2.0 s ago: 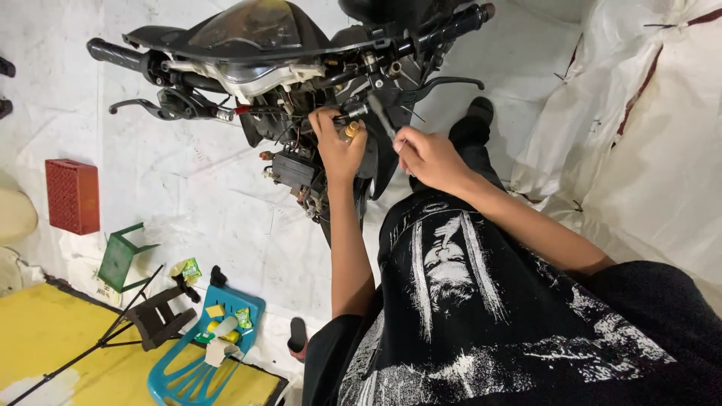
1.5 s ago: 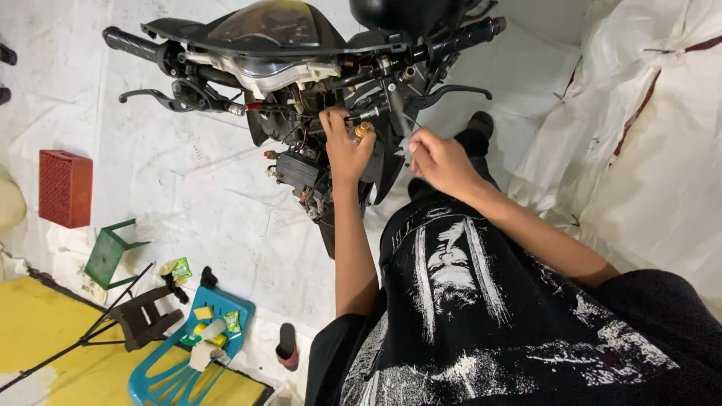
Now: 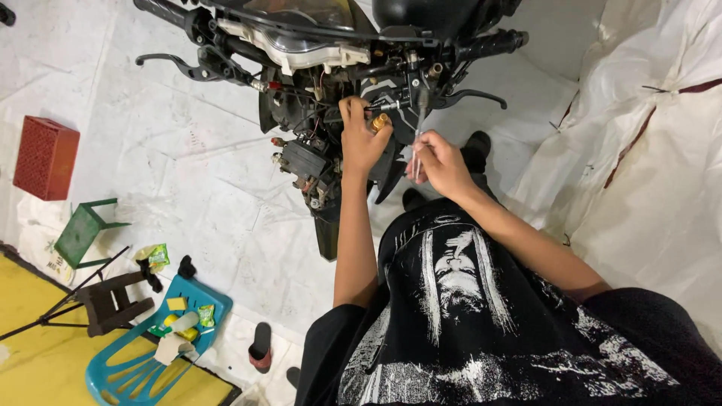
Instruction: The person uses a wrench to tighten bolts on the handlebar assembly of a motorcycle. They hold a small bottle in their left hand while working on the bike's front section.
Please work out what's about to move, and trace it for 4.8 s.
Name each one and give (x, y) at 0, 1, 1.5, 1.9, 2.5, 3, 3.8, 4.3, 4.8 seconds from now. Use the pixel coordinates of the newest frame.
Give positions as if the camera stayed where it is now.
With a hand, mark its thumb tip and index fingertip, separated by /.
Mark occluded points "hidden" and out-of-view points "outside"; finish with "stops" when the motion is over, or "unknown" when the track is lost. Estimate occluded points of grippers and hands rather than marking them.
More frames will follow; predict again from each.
clear-handled toothbrush: (419, 133) (437, 140) (432, 141) (422, 147) (421, 143) (428, 129) (441, 128) (431, 132) (440, 136)
right hand: (416, 146)/(411, 148) (434, 144)/(432, 146) (429, 150)/(424, 150) (421, 154)/(417, 154) (419, 154)/(415, 155) (429, 142)/(423, 144) (439, 141)/(438, 144) (430, 144)/(428, 147) (439, 148)/(437, 152)

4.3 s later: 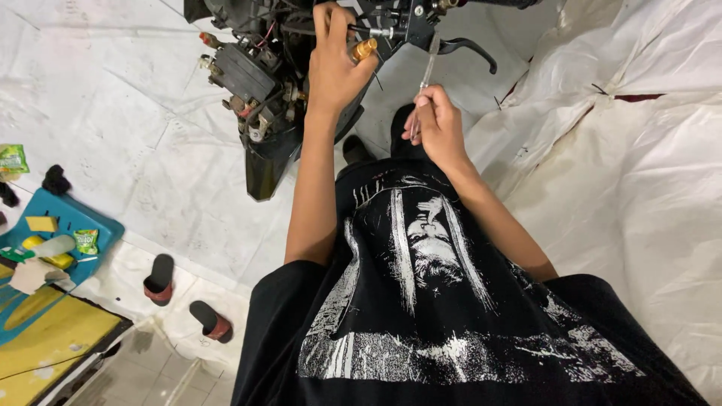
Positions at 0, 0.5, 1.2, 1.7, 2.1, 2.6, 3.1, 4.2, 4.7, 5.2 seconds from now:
clear-handled toothbrush: (424, 86) (432, 93) (444, 96) (446, 89) (469, 91) (467, 94) (449, 109) (461, 94) (460, 95) (455, 92)
left hand: (370, 52)/(354, 23) (371, 54)/(357, 22) (372, 55)/(356, 7) (371, 53)/(356, 8) (371, 54)/(360, 22) (375, 54)/(362, 18) (377, 54)/(362, 20) (378, 55)/(362, 29) (376, 56)/(360, 29) (377, 53)/(357, 27)
right hand: (420, 99)/(416, 102) (429, 106)/(423, 110) (443, 103)/(436, 104) (443, 99)/(436, 102) (465, 96)/(459, 97) (464, 97)/(456, 99) (449, 111)/(441, 110) (458, 100)/(452, 99) (455, 101)/(449, 101) (450, 99)/(443, 100)

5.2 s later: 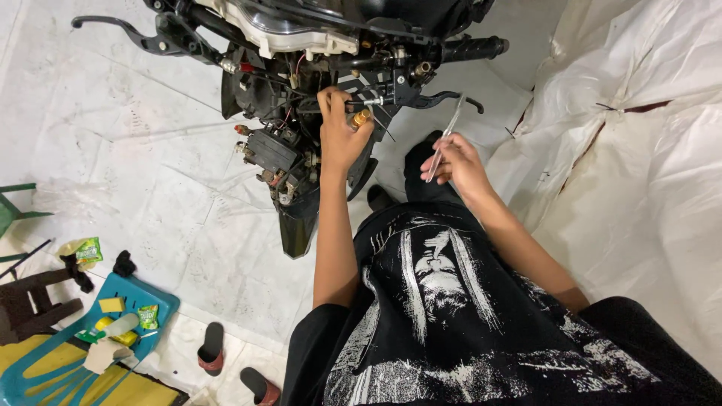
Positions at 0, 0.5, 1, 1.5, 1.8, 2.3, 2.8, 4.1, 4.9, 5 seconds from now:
clear-handled toothbrush: (447, 135) (454, 142) (451, 141) (449, 139) (439, 137) (430, 138) (448, 131) (443, 134) (441, 134) (449, 128)
right hand: (443, 142)/(438, 144) (451, 146)/(445, 144) (451, 144)/(444, 145) (447, 143)/(441, 142) (435, 143)/(429, 143) (428, 147)/(423, 146) (444, 140)/(437, 140) (441, 143)/(434, 139) (439, 141)/(431, 139) (447, 137)/(439, 135)

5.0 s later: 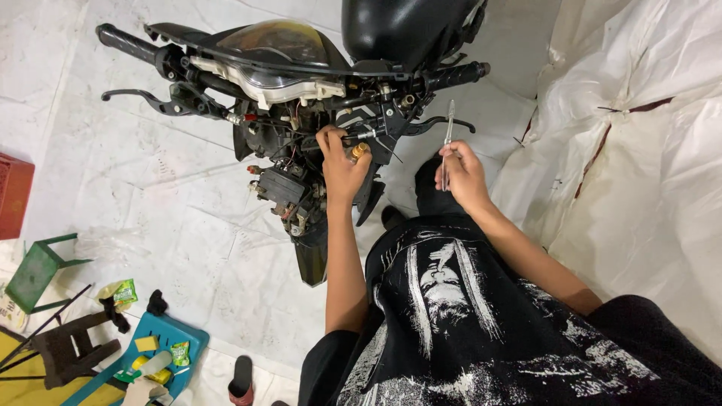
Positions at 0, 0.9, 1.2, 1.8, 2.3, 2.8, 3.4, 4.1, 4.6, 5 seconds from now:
clear-handled toothbrush: (448, 143) (443, 150) (434, 155) (420, 161) (427, 153) (405, 152) (414, 140) (419, 140) (421, 141) (421, 121)
right hand: (447, 152)/(440, 151) (442, 157)/(435, 154) (436, 164)/(427, 161) (418, 165)/(414, 166) (428, 164)/(424, 166) (408, 163)/(407, 167) (426, 151)/(418, 152) (427, 144)/(422, 149) (432, 148)/(430, 149) (431, 120)/(432, 122)

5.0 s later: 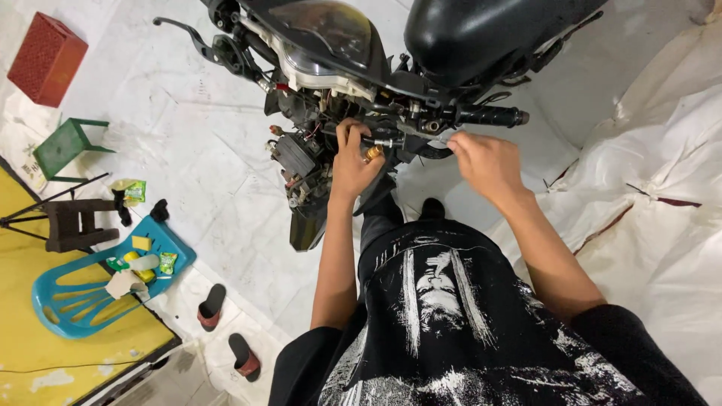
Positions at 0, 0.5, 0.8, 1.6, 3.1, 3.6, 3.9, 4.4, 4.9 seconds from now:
clear-handled toothbrush: (442, 140) (433, 153) (432, 154) (422, 165) (422, 161) (423, 157) (421, 161) stops
right hand: (452, 142)/(453, 144) (442, 160)/(445, 163) (439, 161)/(443, 165) (425, 177)/(428, 179) (425, 173)/(424, 173) (427, 166)/(428, 168) (424, 170)/(423, 171) stops

